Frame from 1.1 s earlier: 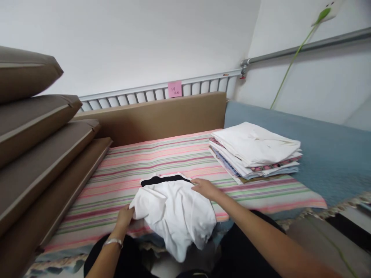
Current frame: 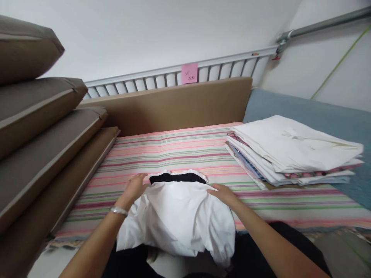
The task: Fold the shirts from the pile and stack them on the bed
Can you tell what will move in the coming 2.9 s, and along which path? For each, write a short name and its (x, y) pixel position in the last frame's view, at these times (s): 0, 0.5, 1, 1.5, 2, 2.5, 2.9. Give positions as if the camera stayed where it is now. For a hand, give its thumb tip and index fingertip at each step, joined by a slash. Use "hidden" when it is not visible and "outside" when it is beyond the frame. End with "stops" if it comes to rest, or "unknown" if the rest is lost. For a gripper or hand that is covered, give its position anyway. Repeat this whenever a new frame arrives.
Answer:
white short-sleeved shirt with black collar: (179, 215) (178, 211) (174, 216) (177, 217) (177, 219) (175, 223) (177, 220)
left hand: (145, 183)/(146, 174) (155, 178)/(159, 176) (139, 202)/(145, 199) (175, 202)/(177, 199) (168, 188)/(168, 189) (160, 197)/(161, 188) (151, 201)/(149, 188)
right hand: (208, 189)/(207, 191) (191, 178)/(192, 168) (200, 199)/(192, 202) (209, 193)/(204, 184) (212, 190)/(207, 187) (189, 196)/(188, 197) (193, 186)/(191, 188)

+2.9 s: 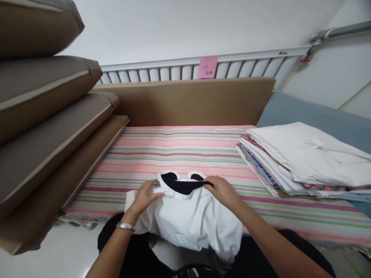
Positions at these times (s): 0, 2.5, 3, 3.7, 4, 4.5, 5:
white short-sleeved shirt with black collar: (184, 215) (194, 183) (183, 174) (184, 177) (184, 178) (184, 179) (182, 180)
left hand: (159, 193)/(157, 180) (140, 140)/(134, 134) (146, 177)/(144, 174) (142, 194)/(143, 192) (148, 198)/(152, 191) (140, 203)/(142, 203) (145, 206)/(144, 206)
right hand: (204, 184)/(201, 185) (230, 113)/(221, 114) (228, 180)/(222, 177) (238, 203)/(224, 192) (236, 205)/(224, 192) (237, 210)/(225, 203) (236, 212)/(234, 216)

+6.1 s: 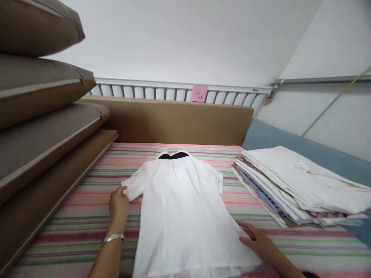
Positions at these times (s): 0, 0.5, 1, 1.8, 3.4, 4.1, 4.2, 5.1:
white short-sleeved shirt with black collar: (183, 212) (179, 206) (179, 206) (179, 206) (179, 206) (179, 206) (179, 206) (180, 201)
left hand: (123, 194)/(125, 185) (178, 266)/(181, 251) (156, 244)/(158, 242) (165, 216)/(162, 204) unknown
right hand: (241, 237)/(230, 222) (240, 243)/(230, 225) (221, 260)/(214, 259) (236, 205)/(235, 207) (193, 174)/(195, 169) (192, 173)/(195, 167) (193, 174)/(195, 168) (241, 238)/(241, 245)

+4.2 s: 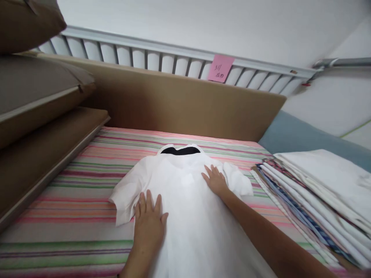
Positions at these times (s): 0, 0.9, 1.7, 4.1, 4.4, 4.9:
white short-sleeved shirt with black collar: (185, 216) (189, 215) (195, 206) (207, 230) (203, 241) (197, 249)
left hand: (160, 211)/(159, 195) (200, 275)/(211, 255) (253, 181)/(250, 180) (219, 179)/(217, 170) outside outside
right hand: (204, 175)/(206, 167) outside unknown

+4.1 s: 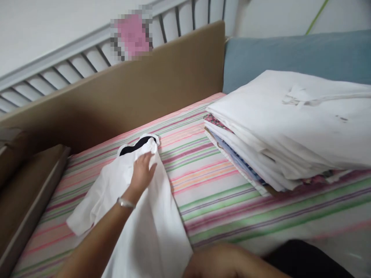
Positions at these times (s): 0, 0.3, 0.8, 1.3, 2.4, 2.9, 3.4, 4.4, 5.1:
white short-sleeved shirt with black collar: (139, 215) (131, 226) (125, 234) (115, 250) (125, 224) (131, 205) (132, 202) (111, 226) (110, 236)
left hand: (154, 163)/(153, 155) outside/(136, 277) outside (190, 273)/(191, 251) (118, 230)/(123, 210) (132, 209)/(136, 191) (141, 223)/(145, 200) (69, 246)/(77, 249) outside/(112, 245)
right hand: outside (194, 240)/(193, 245) outside (189, 269)/(187, 260) (155, 203)/(157, 195) (138, 162)/(134, 162) (137, 160)/(139, 160) (71, 223)/(78, 205) (96, 170)/(100, 167)

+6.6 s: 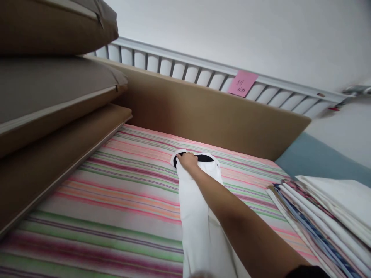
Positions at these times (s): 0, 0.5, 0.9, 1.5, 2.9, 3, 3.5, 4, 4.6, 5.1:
white short-sleeved shirt with black collar: (200, 215) (201, 215) (208, 230) (229, 269) (226, 265) (224, 263) (226, 266) (229, 273) outside hidden
right hand: (177, 155)/(180, 158) (177, 155)/(177, 156) (176, 157)/(177, 154) outside outside outside outside outside unknown

